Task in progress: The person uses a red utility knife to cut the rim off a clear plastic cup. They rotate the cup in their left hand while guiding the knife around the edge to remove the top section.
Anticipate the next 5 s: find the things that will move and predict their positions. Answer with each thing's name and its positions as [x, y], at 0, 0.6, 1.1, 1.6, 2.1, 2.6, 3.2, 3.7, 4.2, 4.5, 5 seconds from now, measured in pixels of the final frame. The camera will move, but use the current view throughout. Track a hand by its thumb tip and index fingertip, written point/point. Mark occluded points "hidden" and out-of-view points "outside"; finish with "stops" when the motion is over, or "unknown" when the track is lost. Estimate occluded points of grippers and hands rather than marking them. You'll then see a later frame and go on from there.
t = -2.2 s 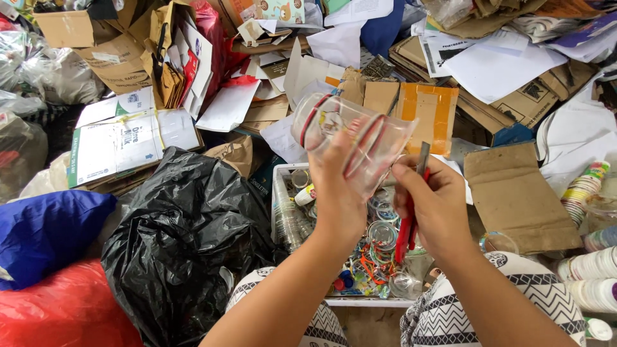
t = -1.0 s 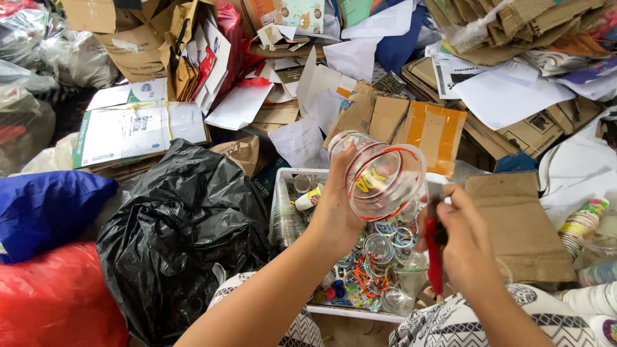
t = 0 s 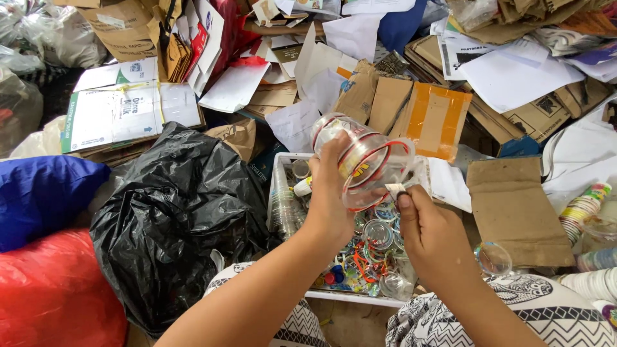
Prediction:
red utility knife: [400, 196] [398, 195] [402, 197] [416, 236] [413, 240] [413, 241] [418, 237] [401, 199] [409, 242] [415, 238] [423, 205]
left hand: [340, 140]/[344, 145] [344, 143]/[344, 148] [345, 143]/[343, 148] [344, 142]/[339, 152] [347, 136]/[341, 149] [344, 143]/[347, 151] [352, 137]/[347, 147] [356, 141]/[331, 136] [358, 138]/[340, 141] [352, 133]/[334, 135] [354, 138]/[348, 151]
right hand: [401, 201]/[405, 210] [400, 201]/[406, 213] [404, 200]/[408, 217] [407, 194]/[405, 225] [404, 198]/[400, 230] [404, 200]/[404, 224] [421, 191]/[410, 222] [409, 196]/[406, 226] [404, 198]/[392, 228] [413, 193]/[395, 210] [395, 211]/[395, 202]

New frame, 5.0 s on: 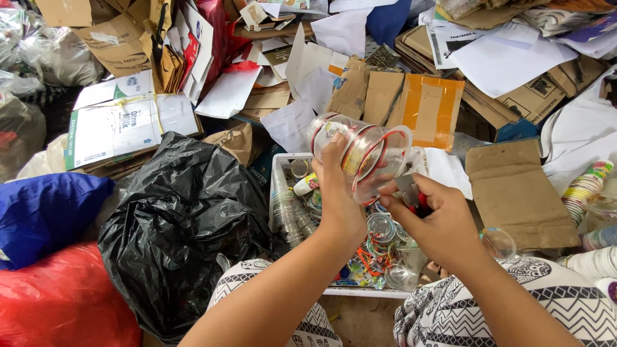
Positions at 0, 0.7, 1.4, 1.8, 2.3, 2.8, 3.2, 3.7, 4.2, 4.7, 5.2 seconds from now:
clear plastic cup with red stripes: [361, 153] [352, 151] [387, 182] [382, 178] [385, 171] [357, 152] [356, 152] [362, 150] [358, 151] [356, 153] [349, 151]
red utility knife: [414, 196] [439, 181] [454, 189] [460, 188] [452, 207] [424, 198] [411, 197] [408, 194] [403, 192] [395, 192] [392, 195]
left hand: [340, 134]/[337, 147] [318, 130]/[348, 127] [361, 155]/[388, 161] [372, 159]/[368, 162] [361, 169]/[366, 163] [339, 145]/[339, 146] [340, 146]/[333, 145] [351, 136]/[325, 143] [349, 135]/[322, 143] [347, 135]/[321, 146] [340, 134]/[320, 145]
right hand: [386, 203]/[386, 194] [413, 186]/[428, 170] [419, 185]/[433, 175] [434, 182]/[443, 180] [436, 185]/[436, 180] [418, 195]/[411, 200] [403, 199]/[402, 202] [399, 190]/[396, 202] [398, 191]/[392, 205] [398, 192]/[395, 213] [397, 189]/[395, 217]

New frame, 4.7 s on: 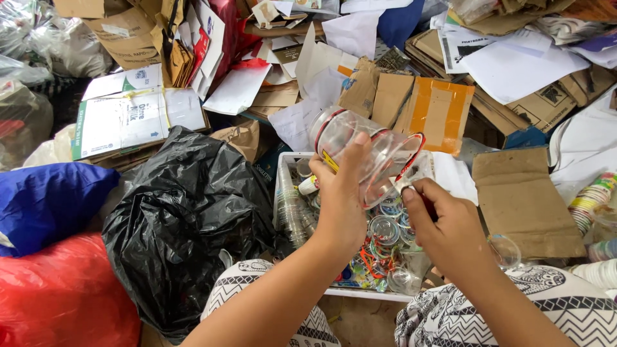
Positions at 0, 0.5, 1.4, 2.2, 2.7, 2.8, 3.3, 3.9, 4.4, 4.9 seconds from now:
clear plastic cup with red stripes: [367, 152] [361, 151] [367, 151] [364, 152] [360, 150] [358, 149] [360, 151] [367, 148] [340, 130] [356, 135]
red utility knife: [405, 193] [402, 196] [402, 197] [405, 198] [416, 245] [415, 246] [417, 243] [428, 242] [435, 208] [457, 194]
left hand: [361, 134]/[332, 144] [353, 133]/[331, 143] [355, 149]/[341, 146] [350, 152]/[347, 155] [345, 135]/[337, 148] [341, 136]/[334, 150] [350, 139]/[333, 148] [372, 141]/[335, 146] [310, 125]/[327, 122] [330, 126]/[359, 116]
right hand: [409, 193]/[404, 214] [407, 190]/[404, 218] [402, 199]/[400, 216] [400, 199]/[400, 213] [400, 196]/[391, 219] [402, 197]/[389, 218] [404, 193]/[396, 223] [411, 183]/[411, 228] [403, 209]/[425, 191] [493, 157]/[454, 150]

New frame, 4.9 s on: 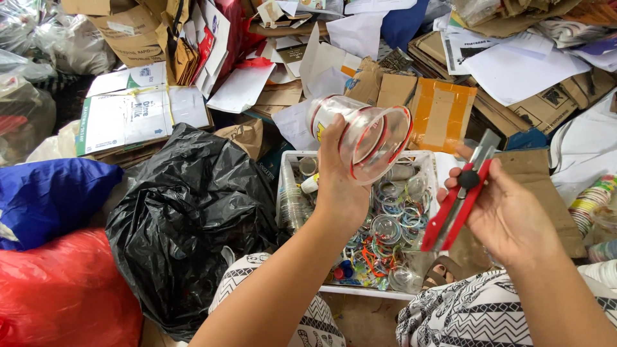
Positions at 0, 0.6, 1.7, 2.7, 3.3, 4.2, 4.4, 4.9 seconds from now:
clear plastic cup with red stripes: [362, 134] [349, 138] [351, 140] [357, 140] [343, 140] [351, 144] [341, 140] [357, 148]
red utility knife: [461, 195] [423, 210] [418, 205] [421, 205] [426, 206] [420, 204] [430, 205] [488, 195]
left hand: [335, 124]/[364, 115] [325, 139]/[339, 122] [337, 139]/[327, 120] [342, 145]/[328, 130] [327, 138]/[323, 130] [335, 138]/[326, 134] [325, 134]/[322, 135] [333, 137]/[343, 125]
right hand: [497, 158]/[458, 150] [400, 211]/[405, 192] [396, 204]/[399, 186] [400, 203]/[403, 184] [399, 203]/[403, 184] [393, 202]/[398, 183] [401, 203]/[405, 187] [474, 171]/[471, 161]

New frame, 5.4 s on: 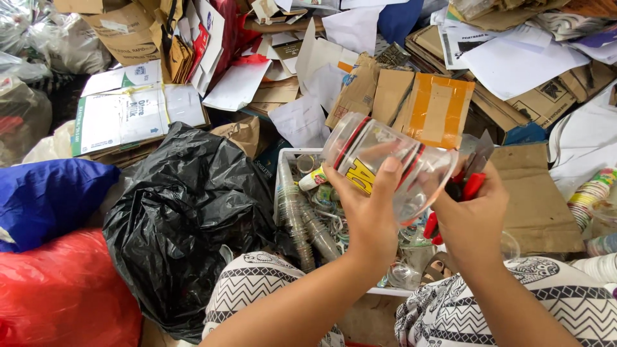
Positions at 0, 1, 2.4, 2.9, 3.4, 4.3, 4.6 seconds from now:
clear plastic cup with red stripes: [388, 165] [389, 247] [385, 268] [365, 267] [348, 232] [356, 245] [351, 243]
red utility knife: [463, 186] [453, 236] [429, 306] [443, 297] [422, 277] [401, 290] [395, 287]
left hand: [388, 169]/[337, 154] [397, 262]/[359, 232] [375, 284]/[372, 254] [341, 266]/[371, 249] [332, 229]/[357, 220] [335, 236]/[362, 234] [331, 243]/[360, 236]
right hand: [429, 177]/[445, 172] [415, 256]/[437, 240] [409, 295]/[418, 293] [451, 269]/[430, 274] [414, 274]/[405, 271] [401, 279]/[390, 270] [389, 286]/[382, 278]

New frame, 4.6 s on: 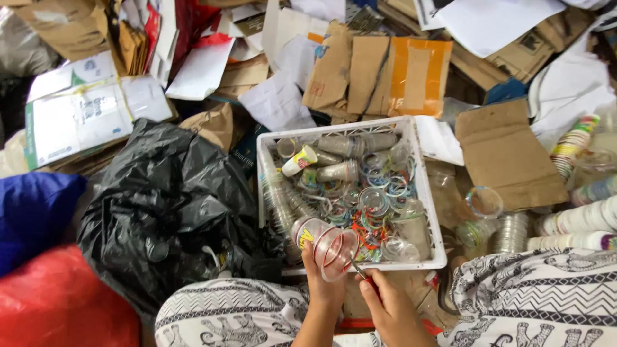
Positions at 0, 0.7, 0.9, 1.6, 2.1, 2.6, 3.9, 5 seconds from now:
clear plastic cup with red stripes: [326, 245] [308, 243] [315, 237] [324, 240] [308, 264] [315, 238] [319, 238] [338, 230]
red utility knife: [371, 285] [365, 289] [383, 300] [399, 286] [364, 307] [374, 268] [388, 273] [395, 250]
left hand: [306, 248]/[334, 237] [287, 249]/[310, 231] [293, 240]/[316, 224] [302, 239]/[325, 226] [323, 274]/[297, 264] [308, 254]/[302, 212] [306, 248]/[314, 222] [311, 221]/[341, 208]
right hand: [364, 287]/[359, 277] [351, 294]/[354, 282] [365, 303]/[367, 290] [384, 282]/[378, 273] [354, 309]/[356, 296] [364, 274]/[363, 265] [365, 280]/[361, 246] [390, 254]/[389, 247]

